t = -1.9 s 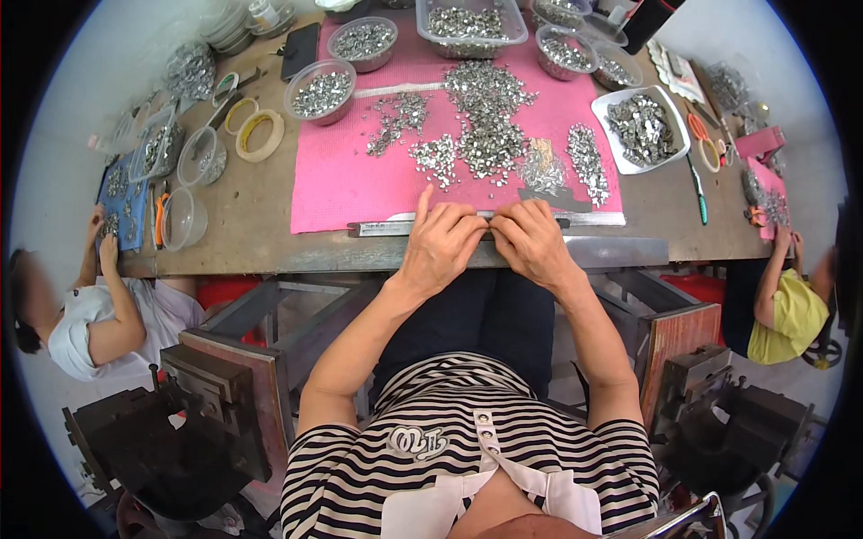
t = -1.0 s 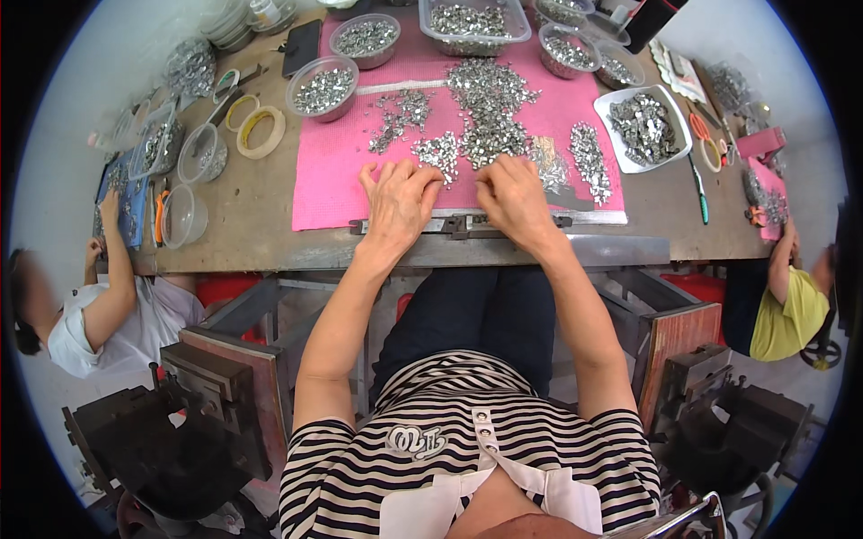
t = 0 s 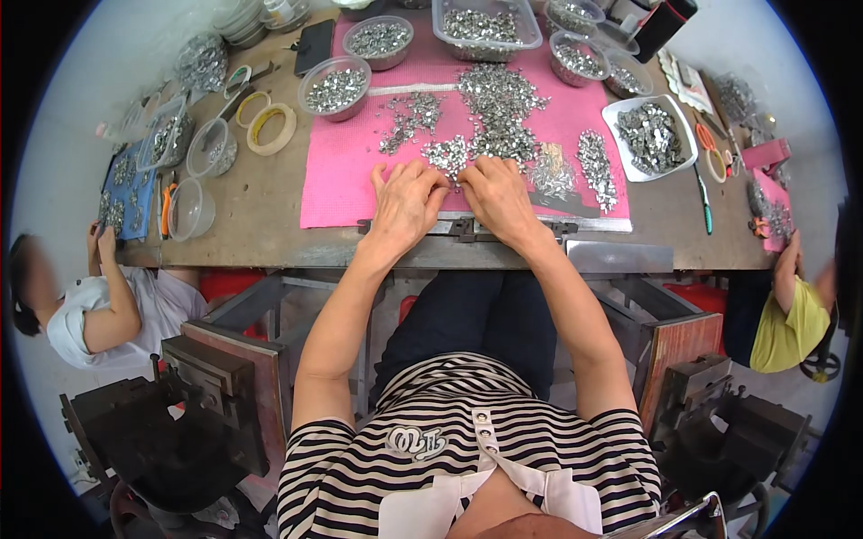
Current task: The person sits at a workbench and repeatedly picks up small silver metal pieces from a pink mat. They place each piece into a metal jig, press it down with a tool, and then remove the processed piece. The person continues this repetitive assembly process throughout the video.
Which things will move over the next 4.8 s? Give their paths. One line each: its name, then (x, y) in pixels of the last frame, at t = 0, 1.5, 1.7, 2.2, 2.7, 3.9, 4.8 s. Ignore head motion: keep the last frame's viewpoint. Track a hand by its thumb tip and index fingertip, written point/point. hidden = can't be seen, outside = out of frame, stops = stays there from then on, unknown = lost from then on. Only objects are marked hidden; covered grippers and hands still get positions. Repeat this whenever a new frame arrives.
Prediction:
left hand: (443, 190)/(441, 184) (443, 192)/(442, 188) (454, 197)/(453, 193) (504, 228)/(504, 222) (474, 215)/(474, 208) (503, 226)/(503, 220) (445, 245)/(429, 218)
right hand: (466, 185)/(467, 180) (476, 193)/(473, 188) (484, 189)/(483, 185) (522, 229)/(526, 223) (523, 240)/(521, 226) (529, 229)/(532, 224) (540, 248)/(553, 229)

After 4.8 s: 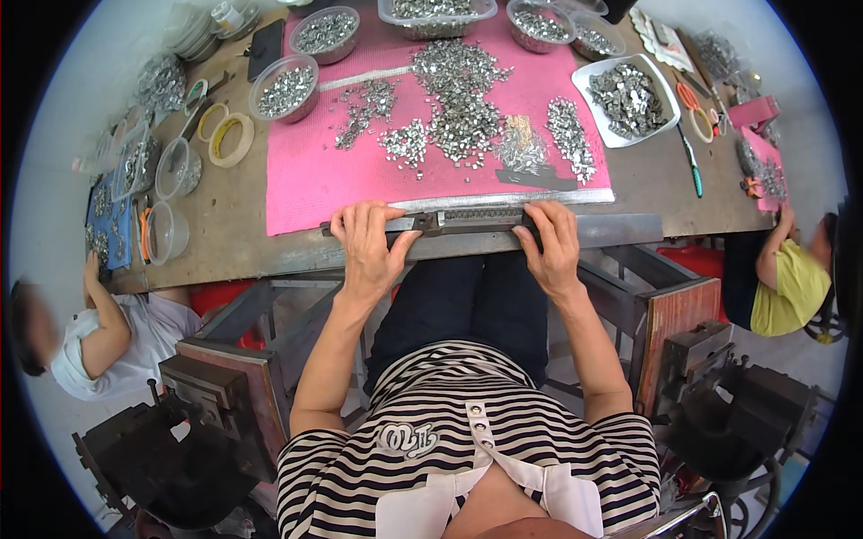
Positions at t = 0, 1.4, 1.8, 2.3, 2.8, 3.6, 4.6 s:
left hand: (417, 234)/(397, 208) (437, 209)/(430, 193) (459, 165)/(459, 159) (465, 164)/(466, 158) (448, 212)/(445, 204) (453, 213)/(448, 202) (441, 235)/(426, 205)
right hand: (519, 227)/(529, 206) (515, 216)/(520, 196) (489, 174)/(491, 168) (478, 168)/(482, 163) (471, 212)/(472, 205) (466, 181)/(470, 174) (473, 205)/(472, 201)

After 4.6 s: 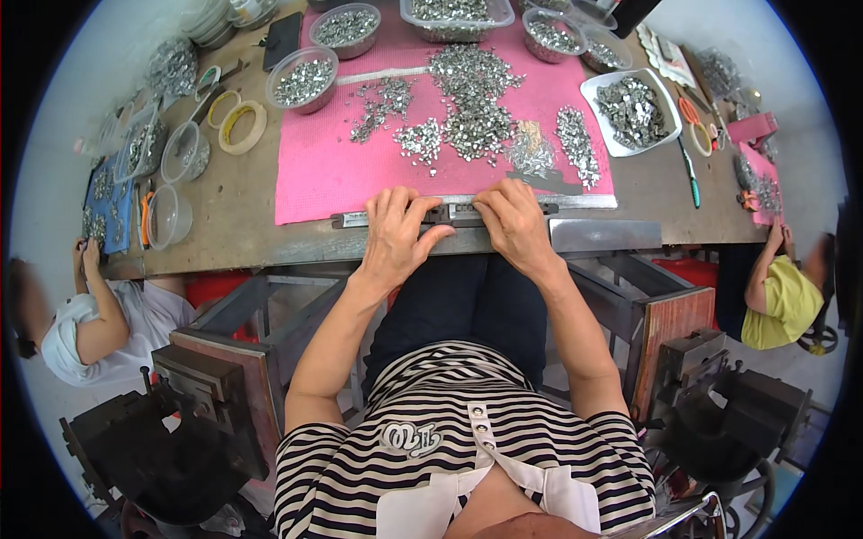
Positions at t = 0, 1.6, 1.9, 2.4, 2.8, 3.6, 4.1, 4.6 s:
left hand: (449, 233)/(436, 203) (463, 174)/(461, 167) (462, 179)/(457, 172) (455, 177)/(452, 171) (467, 195)/(463, 189) (456, 171)/(454, 165) stops
right hand: (482, 205)/(481, 201) (483, 175)/(484, 172) (489, 200)/(491, 198) (471, 183)/(474, 178) (474, 174)/(475, 170) (499, 179)/(501, 176) (500, 185)/(503, 185) (500, 177)/(501, 174)

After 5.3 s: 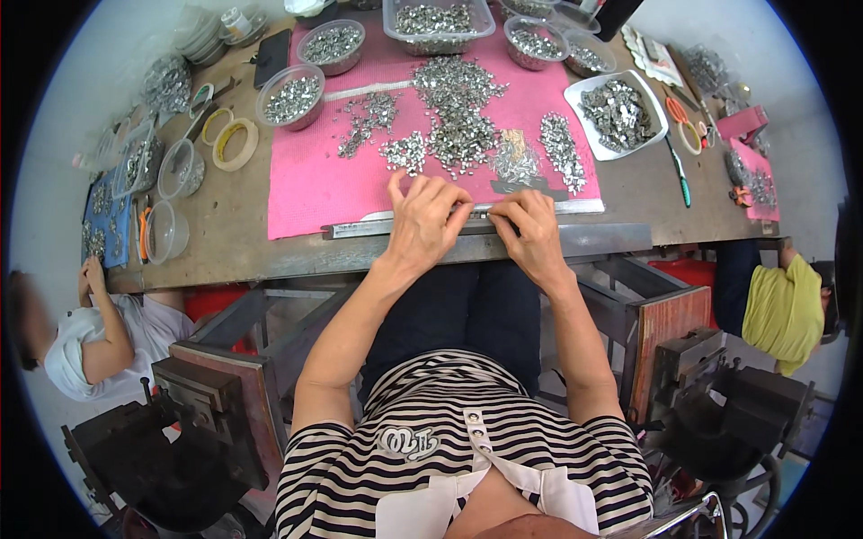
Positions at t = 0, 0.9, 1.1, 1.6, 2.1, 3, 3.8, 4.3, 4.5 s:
left hand: (466, 207)/(464, 201) (445, 190)/(446, 183) (447, 203)/(452, 200) (450, 193)/(452, 190) (439, 190)/(438, 185) (485, 215)/(485, 208) (481, 220)/(479, 210) (483, 219)/(479, 207) (484, 215)/(478, 203)
right hand: (495, 216)/(497, 212) (477, 167)/(478, 163) (476, 167)/(477, 163) (498, 215)/(501, 209) (475, 184)/(479, 177) (505, 215)/(505, 209) (491, 179)/(493, 177) (511, 214)/(510, 209) (506, 212)/(508, 207)

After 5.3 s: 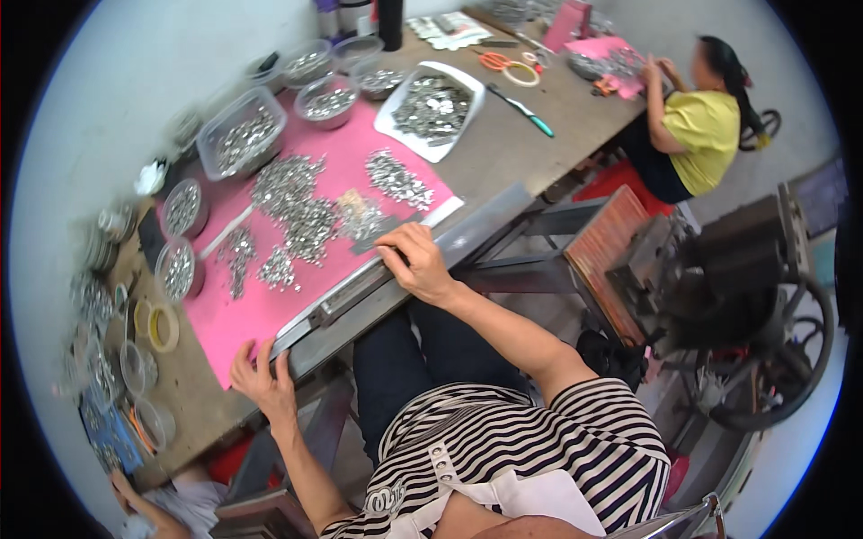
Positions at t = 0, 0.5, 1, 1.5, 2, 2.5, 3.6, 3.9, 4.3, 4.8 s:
long metal jig: (332, 306) (381, 268) (382, 274) (367, 287) (352, 299) (352, 299) (354, 292) (360, 287) (352, 292) (347, 294)
left hand: (282, 355)/(267, 342) (367, 291)/(361, 269) (367, 298)/(362, 277) (364, 292)/(354, 275) (290, 187)/(284, 180) (287, 193)/(282, 184) (270, 186)/(271, 182) (343, 246)/(345, 240) (340, 257)/(339, 251) (339, 267)/(335, 262)
right hand: (383, 250)/(383, 244) (402, 248)/(406, 235) (412, 276)/(405, 267) (351, 168)/(345, 165) (325, 163)/(326, 163) (340, 176)/(340, 171) (402, 243)/(400, 239) (399, 260)/(397, 254) (392, 269)/(388, 263) (392, 272)/(384, 268)

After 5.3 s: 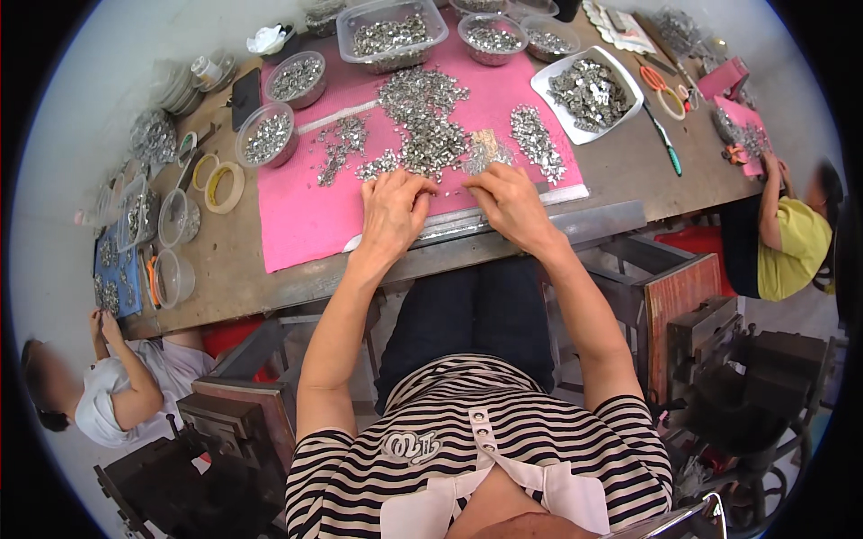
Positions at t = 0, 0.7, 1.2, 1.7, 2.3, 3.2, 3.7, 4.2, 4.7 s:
left hand: (428, 196)/(430, 188) (440, 196)/(440, 192) (431, 205)/(433, 199) (438, 204)/(435, 200) (446, 212)/(448, 209) (470, 227)/(469, 221) (445, 212)/(444, 202) (435, 197)/(434, 192) (434, 192)/(434, 190)
right hand: (473, 193)/(471, 186) (493, 216)/(497, 213) (488, 222)/(491, 218) (470, 205)/(475, 201) (482, 210)/(486, 208) (503, 208)/(505, 206) (497, 197)/(494, 190) (484, 192)/(487, 189) (491, 218)/(495, 217)

